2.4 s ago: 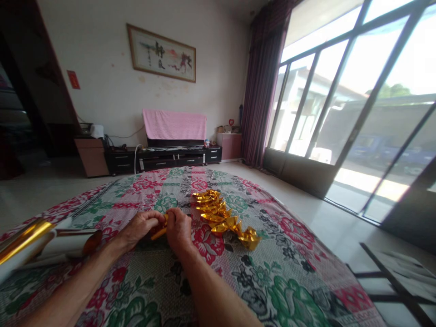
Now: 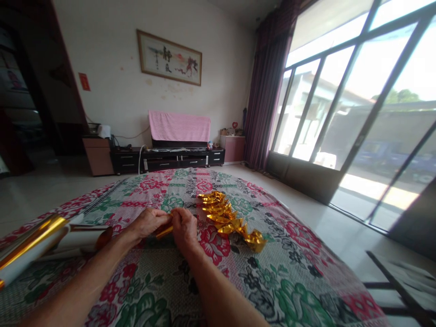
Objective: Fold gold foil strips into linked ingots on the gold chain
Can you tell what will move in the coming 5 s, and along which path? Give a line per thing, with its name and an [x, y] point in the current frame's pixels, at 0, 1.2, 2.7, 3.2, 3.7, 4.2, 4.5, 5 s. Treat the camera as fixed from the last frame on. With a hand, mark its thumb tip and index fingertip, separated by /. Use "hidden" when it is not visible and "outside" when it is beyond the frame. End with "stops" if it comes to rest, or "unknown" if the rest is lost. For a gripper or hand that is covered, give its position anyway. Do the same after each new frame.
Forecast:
small gold foil strip: [165, 229] [169, 215] [168, 214] [168, 214] [171, 221] [175, 216] stops
left hand: [174, 218]/[169, 226] [170, 207]/[172, 212] [167, 207]/[169, 207] [168, 206]/[170, 211] [172, 212]/[177, 213] [173, 212]/[173, 213] stops
right hand: [177, 212]/[170, 212] [176, 212]/[174, 207] [176, 212]/[172, 211] [176, 211]/[174, 208] [177, 209]/[176, 207] [186, 206]/[183, 206] stops

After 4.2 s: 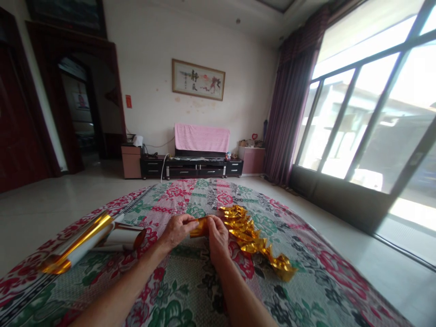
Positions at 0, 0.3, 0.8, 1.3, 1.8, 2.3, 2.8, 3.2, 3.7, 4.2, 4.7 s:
small gold foil strip: [200, 227] [201, 227] [200, 227] [198, 230] [196, 232] [197, 221] [196, 220] stops
left hand: [198, 222]/[197, 223] [198, 221]/[197, 223] [199, 223]/[197, 224] [197, 226]/[199, 224] [199, 222]/[198, 225] [194, 215]/[195, 217] [194, 213]/[195, 214] [193, 213]/[194, 213] stops
right hand: [210, 218]/[207, 218] [211, 218]/[207, 218] [211, 217]/[208, 218] [206, 219]/[204, 219] [206, 219]/[204, 217] [204, 218]/[198, 222] [204, 218]/[197, 224] [201, 219]/[195, 228] [195, 224]/[188, 231] [191, 230]/[188, 240] [196, 224]/[191, 235]

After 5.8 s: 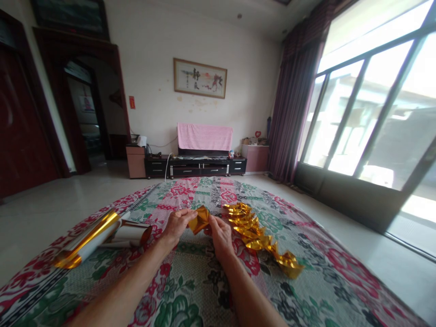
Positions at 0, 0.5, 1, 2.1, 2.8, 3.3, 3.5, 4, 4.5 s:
small gold foil strip: [200, 220] [201, 229] [202, 228] [202, 222] [205, 219] [207, 220] [207, 221] [207, 219] [206, 217]
left hand: [197, 213]/[198, 213] [201, 220]/[203, 223] [201, 220]/[203, 219] [197, 217]/[201, 209] [204, 225]/[208, 223] [202, 220]/[205, 220] [202, 219]/[204, 219] [201, 217]/[202, 215] [200, 218]/[201, 211]
right hand: [211, 216]/[204, 220] [209, 218]/[209, 211] [210, 218]/[207, 218] [211, 219]/[209, 217] [212, 219]/[211, 218] [214, 215]/[211, 216] stops

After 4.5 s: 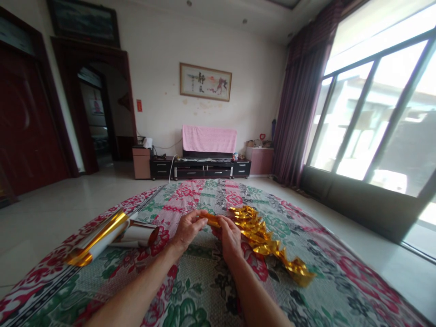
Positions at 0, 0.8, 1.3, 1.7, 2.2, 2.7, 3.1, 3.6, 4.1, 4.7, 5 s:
small gold foil strip: [212, 220] [209, 221] [210, 222] [207, 220] [208, 219] [208, 219] [208, 220] [209, 220] [205, 216] [200, 212] [203, 225]
left hand: [207, 220]/[207, 213] [205, 217]/[203, 206] [204, 217]/[203, 207] [203, 216]/[201, 206] [203, 218]/[203, 213] [202, 218]/[203, 218] [203, 218]/[203, 219] [204, 218]/[204, 219] [202, 217]/[199, 208] [204, 216]/[204, 214] [207, 222]/[209, 219]
right hand: [221, 218]/[217, 216] [218, 219]/[214, 218] [217, 219]/[213, 218] [215, 219]/[213, 216] [215, 220]/[215, 215] [215, 220]/[215, 215] [215, 220]/[215, 215] [216, 219]/[215, 216] [213, 221]/[211, 219] [208, 230]/[199, 223] [215, 227]/[211, 215]

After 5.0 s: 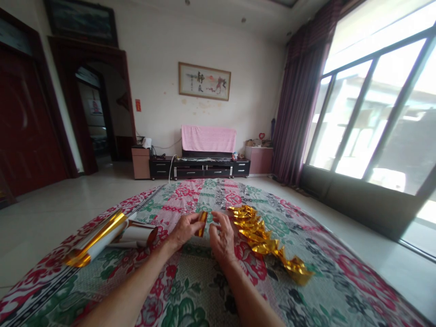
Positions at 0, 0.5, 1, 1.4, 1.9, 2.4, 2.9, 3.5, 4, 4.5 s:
small gold foil strip: [202, 224] [204, 223] [205, 224] [205, 228] [205, 228] [205, 229] [206, 238] stops
left hand: [206, 222]/[208, 219] [205, 224]/[207, 214] [202, 220]/[202, 220] [203, 221]/[203, 220] [202, 221]/[204, 221] [202, 222]/[203, 224] [199, 230]/[200, 234] [200, 231]/[200, 230] stops
right hand: [214, 227]/[210, 215] [211, 222]/[209, 220] [213, 220]/[210, 218] [215, 219]/[211, 220] [216, 217]/[212, 219] [216, 218]/[212, 221] [216, 228]/[212, 230] [214, 228]/[214, 230] [212, 231]/[212, 234] [212, 242]/[210, 236]

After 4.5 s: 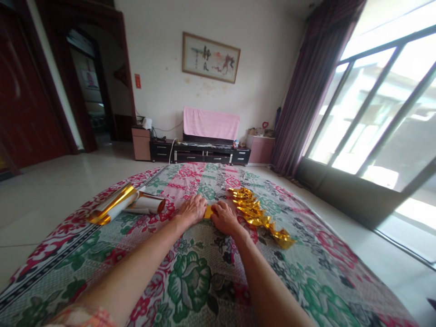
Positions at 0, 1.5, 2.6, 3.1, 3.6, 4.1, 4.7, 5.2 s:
right hand: [213, 214]/[211, 210] [212, 215]/[206, 217] [215, 211]/[209, 209] [215, 206]/[211, 206] [217, 204]/[215, 201] [216, 204]/[214, 206] [215, 204]/[215, 206] [217, 205]/[215, 203]

